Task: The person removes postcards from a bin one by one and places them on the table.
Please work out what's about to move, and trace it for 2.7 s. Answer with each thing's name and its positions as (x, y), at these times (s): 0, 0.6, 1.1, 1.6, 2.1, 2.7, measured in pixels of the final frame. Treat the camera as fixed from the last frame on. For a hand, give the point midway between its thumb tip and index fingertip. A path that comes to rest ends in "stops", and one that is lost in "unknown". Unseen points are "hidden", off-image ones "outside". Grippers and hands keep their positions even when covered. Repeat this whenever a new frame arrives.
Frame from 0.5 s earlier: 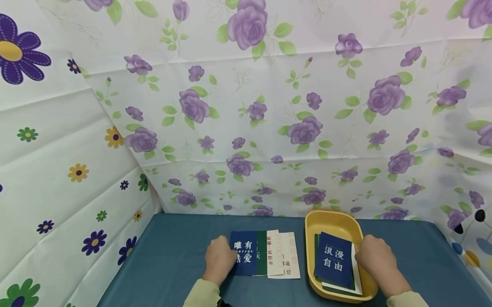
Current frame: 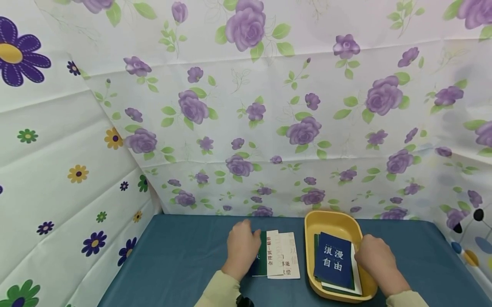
left hand: (253, 225) (309, 232) (329, 247) (332, 256) (331, 260) (328, 265)

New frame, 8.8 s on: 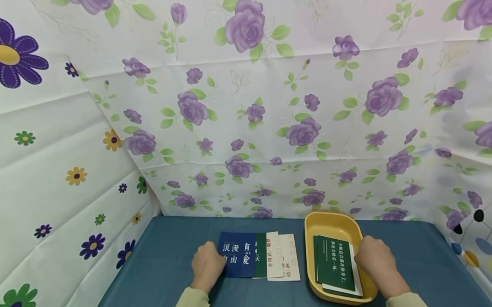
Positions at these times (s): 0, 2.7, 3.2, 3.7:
left hand: (216, 254) (332, 261) (331, 262) (327, 260)

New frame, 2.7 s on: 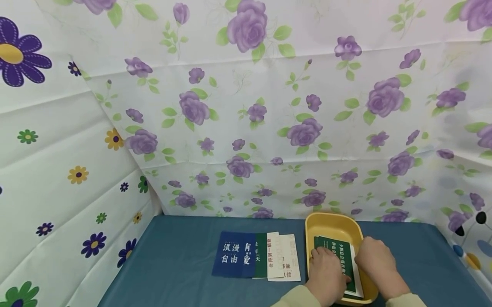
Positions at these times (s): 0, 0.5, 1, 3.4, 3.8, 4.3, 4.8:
dark green postcard with white text: (337, 263) (338, 262) (339, 261) (334, 253) (313, 235) (270, 220) (240, 219)
left hand: (332, 261) (331, 262) (328, 261) (317, 245) (298, 228) (257, 216) (228, 217)

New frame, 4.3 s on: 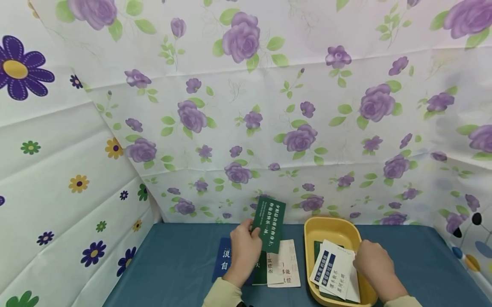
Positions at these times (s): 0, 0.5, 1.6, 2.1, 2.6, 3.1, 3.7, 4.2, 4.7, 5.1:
dark green postcard with white text: (268, 224) (239, 224) (224, 252) (224, 256) (223, 257) (220, 256) stops
left hand: (255, 221) (226, 222) (211, 246) (210, 257) (210, 254) (207, 258) (207, 251) (247, 220) (297, 227) (320, 242)

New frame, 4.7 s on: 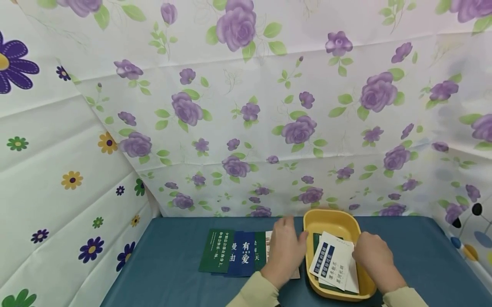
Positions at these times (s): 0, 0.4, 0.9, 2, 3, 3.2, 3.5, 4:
left hand: (296, 221) (319, 235) (326, 248) (327, 259) (324, 256) (325, 258) (325, 258) (324, 252)

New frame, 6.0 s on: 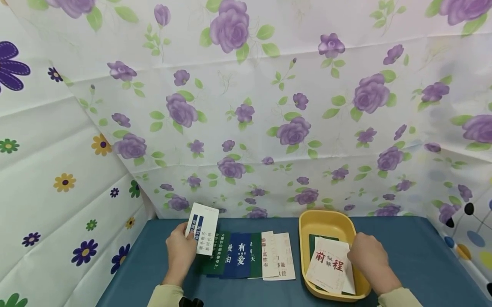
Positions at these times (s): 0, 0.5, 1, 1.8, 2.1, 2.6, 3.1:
white postcard with two blue stripes: (202, 229) (199, 244) (201, 251) stops
left hand: (189, 224) (186, 238) (188, 249) (188, 257) (186, 256) (193, 239) (239, 215)

